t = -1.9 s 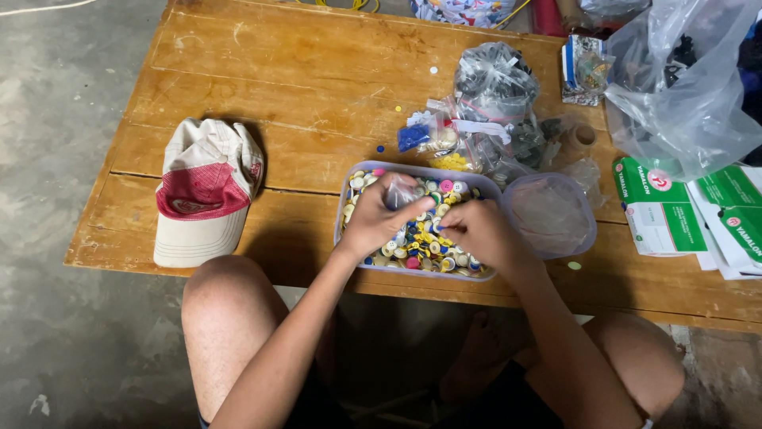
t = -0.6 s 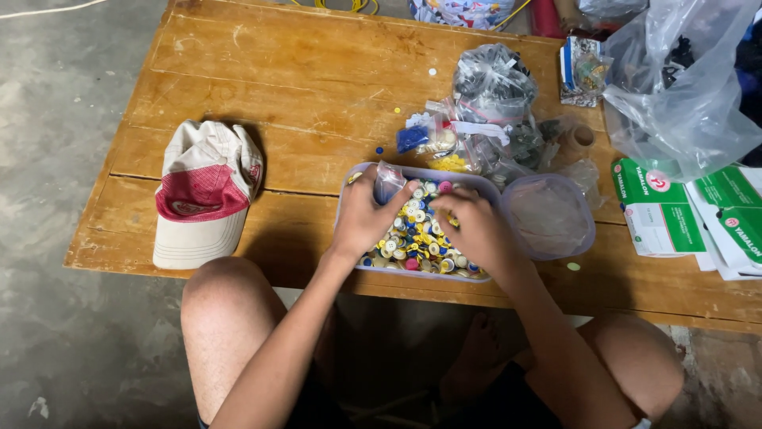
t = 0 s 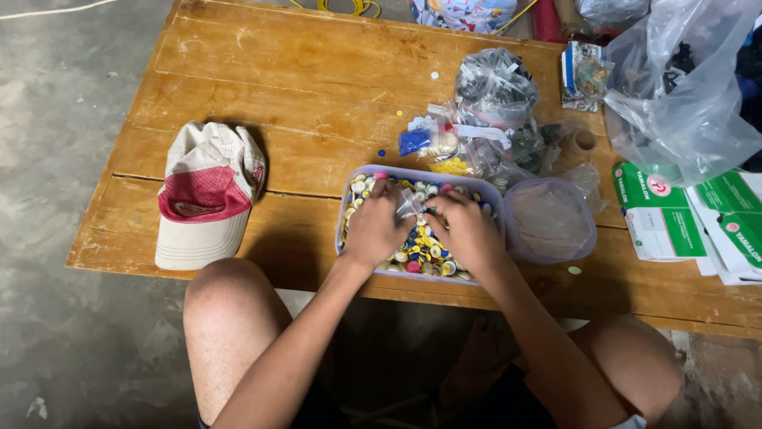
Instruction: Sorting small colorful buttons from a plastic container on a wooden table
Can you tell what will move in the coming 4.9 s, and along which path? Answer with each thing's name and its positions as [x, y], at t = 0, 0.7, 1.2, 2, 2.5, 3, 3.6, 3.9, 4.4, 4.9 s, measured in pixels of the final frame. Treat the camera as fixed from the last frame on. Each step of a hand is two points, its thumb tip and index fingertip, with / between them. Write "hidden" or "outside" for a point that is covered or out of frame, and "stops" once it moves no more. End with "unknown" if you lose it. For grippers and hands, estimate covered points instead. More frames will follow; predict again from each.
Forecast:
small clear zip bag of blue buttons: [408, 206] [407, 204] [405, 203] [416, 220] [409, 208] [393, 195] [402, 207] [398, 210] [405, 218] [392, 196]
blue button: hidden hidden hidden hidden [428, 210] [451, 195] hidden hidden hidden [426, 198]
left hand: [412, 221]/[403, 202] [413, 215]/[411, 205] [420, 220]/[405, 211] [412, 236]/[412, 212] [416, 220]/[420, 208] [395, 202]/[396, 189] [406, 222]/[417, 208] [402, 227]/[411, 212] [407, 236]/[413, 215] [406, 203]/[414, 194]
right hand: [426, 216]/[424, 206] [423, 208]/[419, 204] [448, 209]/[436, 208] [424, 225]/[426, 219] [429, 213]/[424, 205] [452, 197]/[438, 187] [435, 208]/[423, 201] [440, 211]/[423, 209] [427, 216]/[420, 211] [428, 198]/[424, 191]

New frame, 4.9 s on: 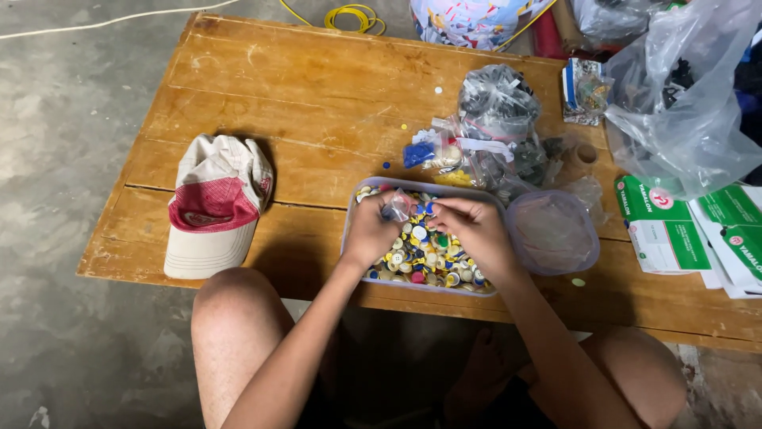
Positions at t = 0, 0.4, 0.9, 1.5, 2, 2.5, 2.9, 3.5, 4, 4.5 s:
small clear zip bag of blue buttons: [396, 207] [399, 209] [410, 219] [413, 224] [422, 208] [386, 196] [388, 197] [391, 212] stops
left hand: [411, 215]/[419, 206] [422, 215]/[422, 202] [438, 227]/[422, 216] [438, 243]/[420, 228] [438, 222]/[434, 212] [402, 182]/[403, 172] [380, 174]/[398, 174] [389, 210]/[401, 198] [387, 210]/[391, 203] [393, 210]/[390, 203]
right hand: [432, 210]/[428, 202] [430, 213]/[427, 203] [447, 201]/[439, 191] [430, 225]/[414, 211] [452, 198]/[445, 187] [424, 227]/[430, 217] [443, 218]/[424, 207] [423, 233]/[427, 226] [424, 225]/[410, 210] [438, 225]/[439, 221]

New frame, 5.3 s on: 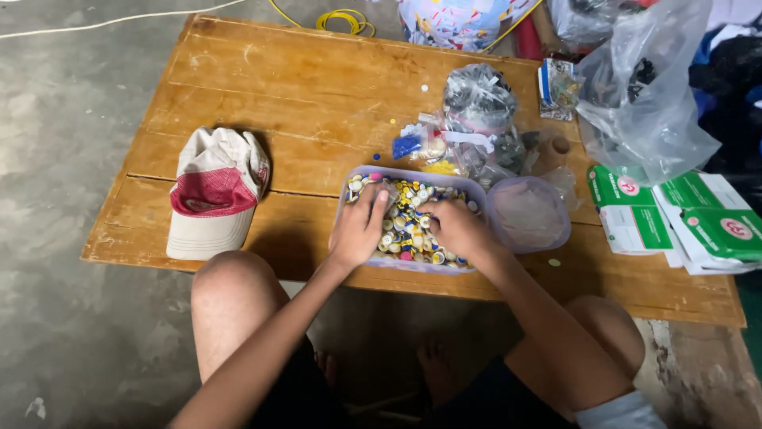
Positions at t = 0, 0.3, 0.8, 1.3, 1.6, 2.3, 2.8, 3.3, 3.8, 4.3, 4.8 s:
small clear zip bag of blue buttons: [385, 198] [387, 188] [407, 171] [405, 183] [399, 177] [374, 172] [382, 172] [384, 174] [381, 173] [391, 184] [388, 179]
blue button: hidden hidden [430, 196] [418, 169] hidden hidden hidden hidden hidden hidden hidden
left hand: [382, 192]/[388, 191] [381, 176]/[393, 180] [426, 177]/[422, 159] [424, 196]/[416, 169] [419, 188]/[407, 160] [387, 159]/[379, 153] [398, 167]/[390, 156] [402, 172]/[391, 165] [395, 164]/[395, 167] [410, 184]/[393, 184] [409, 186]/[402, 168]
right hand: [429, 220]/[417, 213] [420, 216]/[416, 210] [432, 197]/[425, 189] [423, 170]/[414, 161] [422, 172]/[406, 163] [431, 215]/[426, 209] [431, 206]/[427, 207] [415, 200]/[411, 201] [418, 208]/[418, 202] [410, 208]/[406, 204] [417, 180]/[415, 169]

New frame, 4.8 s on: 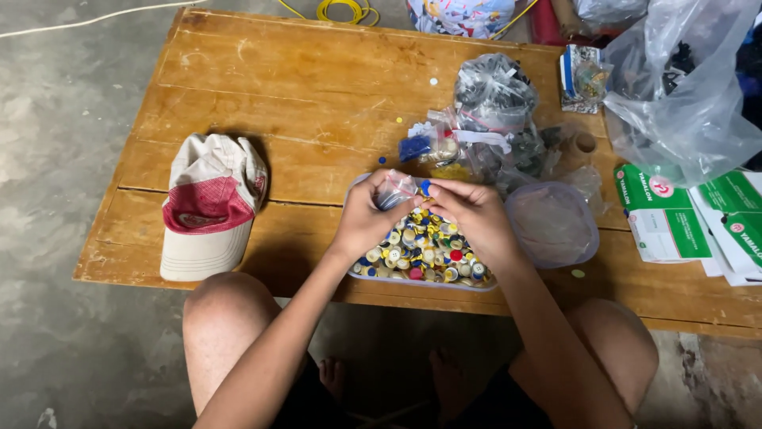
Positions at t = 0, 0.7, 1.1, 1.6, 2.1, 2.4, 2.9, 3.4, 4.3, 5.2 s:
small clear zip bag of blue buttons: [395, 191] [392, 189] [391, 190] [405, 201] [406, 203] [407, 202] [411, 201] [399, 195] [390, 191] [373, 191]
left hand: [418, 199]/[411, 178] [413, 199]/[410, 176] [413, 203]/[406, 181] [421, 215]/[412, 193] [417, 219]/[411, 195] [419, 219]/[411, 194] [425, 216]/[416, 191] [422, 202]/[409, 172] [399, 169]/[407, 182] [367, 165]/[384, 171]
right hand: [427, 191]/[425, 178] [423, 194]/[418, 182] [433, 189]/[427, 179] [432, 191]/[426, 181] [426, 194]/[419, 183] [429, 194]/[419, 183] [433, 198]/[416, 180] [444, 189]/[435, 175] [428, 227]/[457, 204] [382, 260]/[381, 215]

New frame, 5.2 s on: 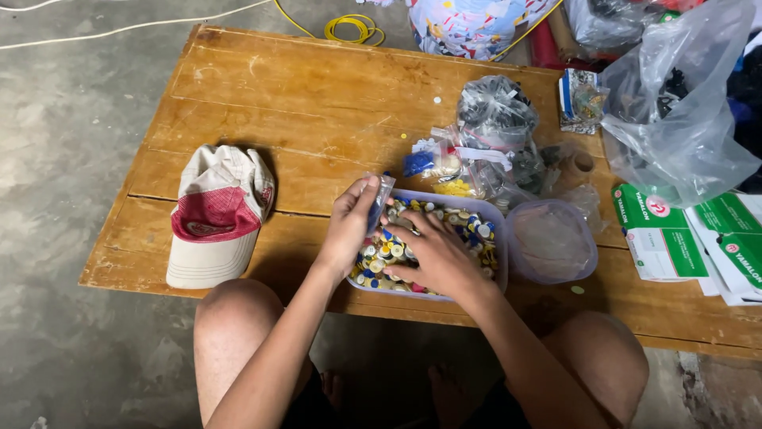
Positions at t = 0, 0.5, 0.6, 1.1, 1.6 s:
left hand: [374, 179]/[390, 185] [374, 177]/[395, 197] [370, 179]/[394, 188] [402, 196]/[402, 192] [399, 195]/[399, 191]
right hand: [387, 271]/[386, 228] [423, 248]/[419, 232] [429, 244]/[425, 231] [431, 233]/[427, 229] [429, 233]/[426, 221]

